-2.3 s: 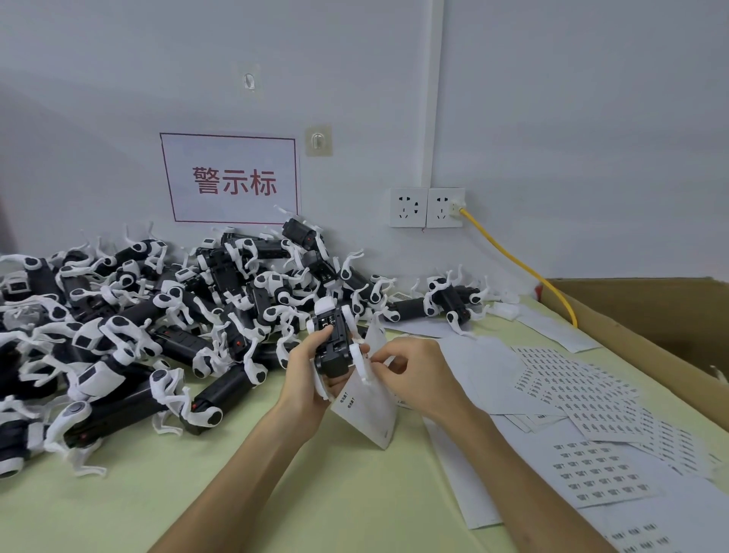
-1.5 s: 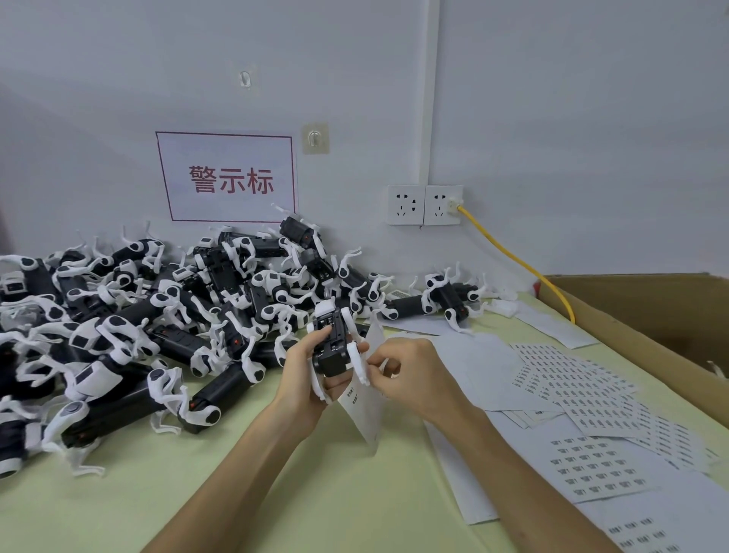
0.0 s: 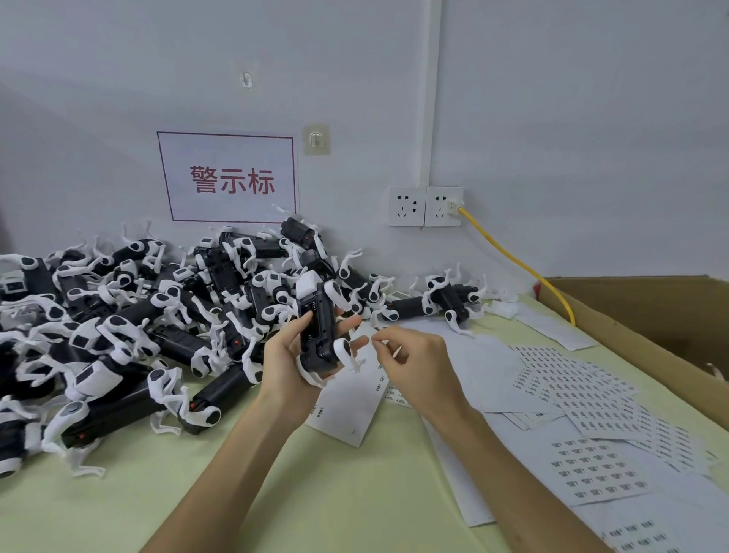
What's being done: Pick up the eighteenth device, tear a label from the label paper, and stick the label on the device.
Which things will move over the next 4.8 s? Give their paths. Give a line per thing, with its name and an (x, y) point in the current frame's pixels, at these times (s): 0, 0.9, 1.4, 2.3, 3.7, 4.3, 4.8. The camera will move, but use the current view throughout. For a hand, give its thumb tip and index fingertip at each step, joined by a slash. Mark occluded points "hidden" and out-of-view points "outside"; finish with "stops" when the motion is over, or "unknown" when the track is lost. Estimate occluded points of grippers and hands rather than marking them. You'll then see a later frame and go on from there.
black and white robot dog device: (318, 331) (331, 333) (335, 334) (357, 311) (319, 312) stops
left hand: (314, 316)/(343, 312) (330, 322)/(360, 327) (344, 326)/(351, 324) (342, 316)/(370, 319) (338, 322)/(348, 321) (335, 319)/(349, 318) (341, 325)/(352, 319)
right hand: (378, 342)/(373, 345) (371, 340)/(363, 349) (375, 345)/(377, 347) (367, 333)/(410, 290) (354, 353)/(330, 322) stops

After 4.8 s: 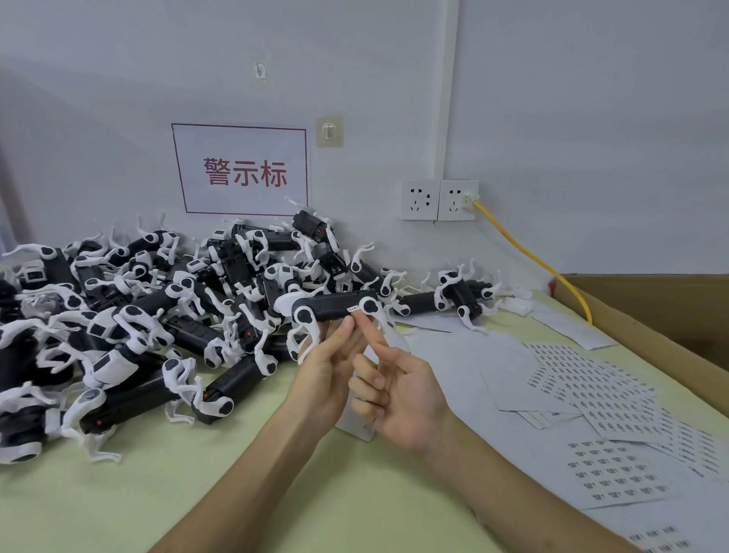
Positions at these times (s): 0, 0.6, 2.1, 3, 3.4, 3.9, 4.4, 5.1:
black and white robot dog device: (334, 306) (330, 309) (324, 308) (323, 308) (320, 314) (316, 317) (317, 314) (355, 313)
left hand: (354, 318)/(365, 313) (355, 313)/(381, 324) (345, 312)/(345, 322) (342, 314)/(342, 326) (339, 322)/(328, 326) (328, 320)/(321, 329) (339, 315)/(338, 322) (362, 319)/(374, 328)
right hand: (366, 348)/(347, 313) (359, 346)/(342, 315) (360, 337)/(338, 313) (359, 337)/(335, 316) (356, 344)/(332, 321) (355, 344)/(328, 324) (394, 322)/(358, 311) (394, 331)/(378, 315)

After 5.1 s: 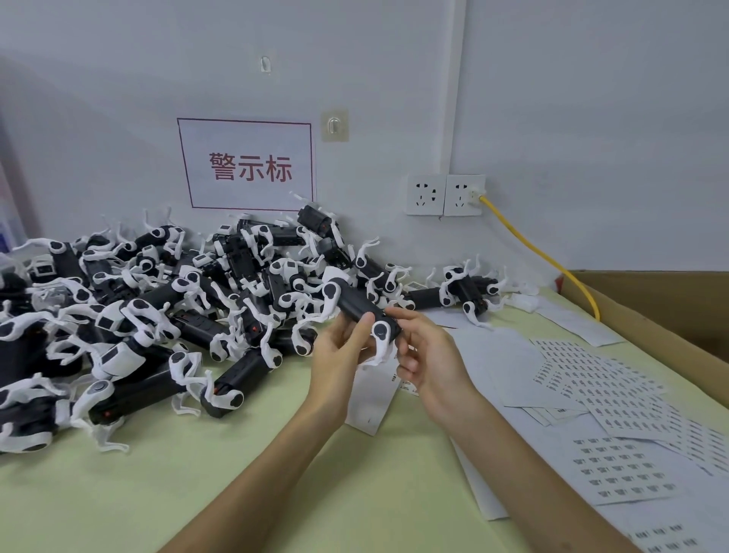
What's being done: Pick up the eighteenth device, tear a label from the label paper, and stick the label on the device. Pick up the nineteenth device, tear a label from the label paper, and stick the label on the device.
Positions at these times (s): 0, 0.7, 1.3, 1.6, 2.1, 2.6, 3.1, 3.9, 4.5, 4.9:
black and white robot dog device: (360, 308) (355, 313) (669, 305) hidden hidden hidden hidden hidden hidden hidden
white label sheet: (372, 391) (372, 391) (372, 391) (372, 391) (372, 391) (403, 416) (410, 409) (409, 403) stops
black and white robot dog device: (292, 341) (292, 341) (292, 341) (295, 339) (319, 329) (360, 333) (377, 317) (376, 321) (388, 334) (368, 320)
left hand: (366, 313)/(379, 323) (361, 317)/(369, 329) (343, 338)/(325, 315) (316, 336)/(296, 321) (320, 308)/(328, 331) (331, 307)/(326, 324) (352, 322)/(365, 338) (370, 315)/(370, 302) (375, 328)/(392, 319) (355, 314)/(380, 317)
right hand: (399, 326)/(383, 310) (367, 324)/(366, 309) (585, 291)/(559, 283) (509, 298)/(487, 289) (474, 296)/(455, 294) (352, 376)/(361, 340) (369, 339)/(385, 329) (383, 323)/(387, 328) (402, 311)/(409, 315) (381, 326)/(382, 319)

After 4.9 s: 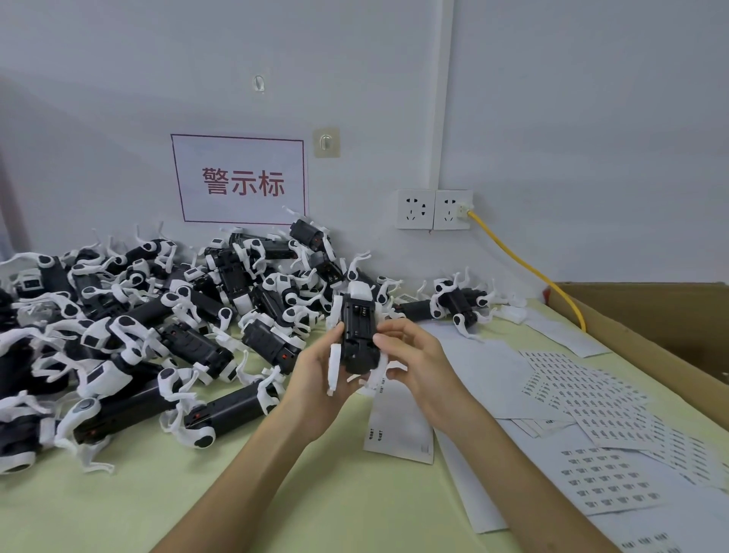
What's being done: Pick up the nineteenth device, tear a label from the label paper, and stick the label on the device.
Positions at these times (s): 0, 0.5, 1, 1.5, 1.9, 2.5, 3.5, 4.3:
white label sheet: (400, 416) (400, 416) (398, 414) (400, 413) (400, 397) (407, 410) stops
black and white robot dog device: (359, 334) (355, 334) (344, 331) (361, 342) (351, 342) (352, 345) (362, 351) (371, 358)
left hand: (346, 328)/(371, 331) (347, 321)/(366, 332) (335, 315)/(358, 328) (360, 331)/(372, 344) (352, 325)/(368, 353) (349, 327)/(375, 350) (363, 334)/(384, 352) (370, 343)/(389, 364)
right hand: (371, 340)/(373, 333) (377, 338)/(368, 330) (372, 392)/(400, 339) (382, 379)/(401, 344) (400, 367)/(416, 347) (378, 396)/(381, 369) (392, 373)/(388, 379) (391, 377)/(389, 385)

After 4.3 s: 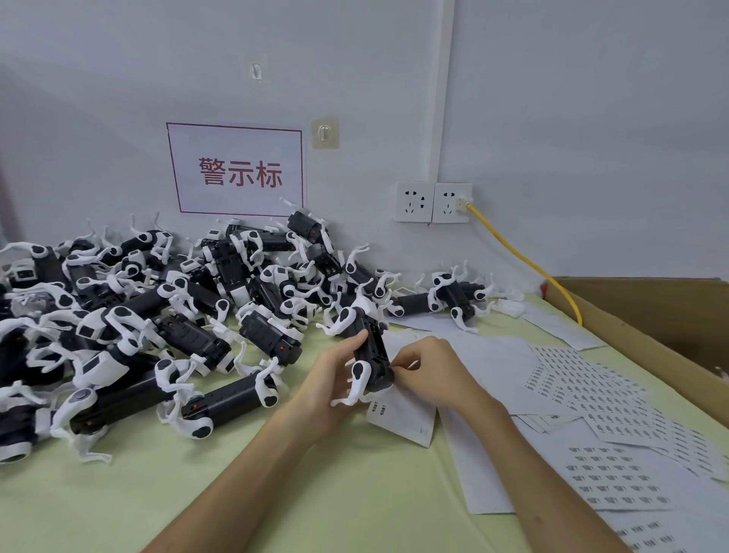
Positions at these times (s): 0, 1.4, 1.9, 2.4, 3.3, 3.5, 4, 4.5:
white label sheet: (403, 405) (389, 386) (390, 378) (385, 376) (389, 372) stops
black and white robot dog device: (369, 350) (359, 336) (351, 327) (358, 332) (338, 316) (348, 320) stops
left hand: (368, 335)/(387, 356) (353, 321)/(382, 331) (343, 312)/(374, 322) (352, 317)/(382, 328) (325, 300)/(358, 310) (335, 304)/(366, 316) (334, 304)/(369, 309) (336, 305)/(378, 312)
right hand: (389, 369)/(387, 377) (378, 344)/(385, 336) (378, 337)/(378, 326) (393, 330)/(386, 333) (407, 320)/(405, 304) (402, 322)/(401, 294) (400, 327)/(392, 293) (401, 317)/(386, 314)

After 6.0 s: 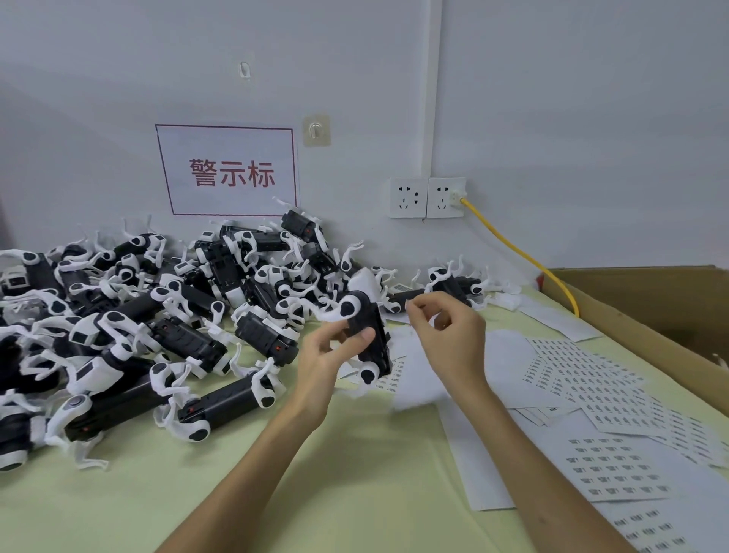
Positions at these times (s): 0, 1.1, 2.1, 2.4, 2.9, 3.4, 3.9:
black and white robot dog device: (368, 331) (323, 304) (320, 311) (318, 311) (314, 312) (310, 312) (307, 313)
left hand: (374, 331)/(376, 338) (323, 307)/(337, 312) (335, 322)/(323, 322) (331, 324)/(318, 332) (328, 322)/(318, 327) (326, 320)/(313, 330) (321, 321)/(314, 333)
right hand: (410, 305)/(408, 308) (347, 352)/(330, 318) (354, 342)/(331, 321) (355, 342)/(328, 323) (354, 343)/(325, 327) stops

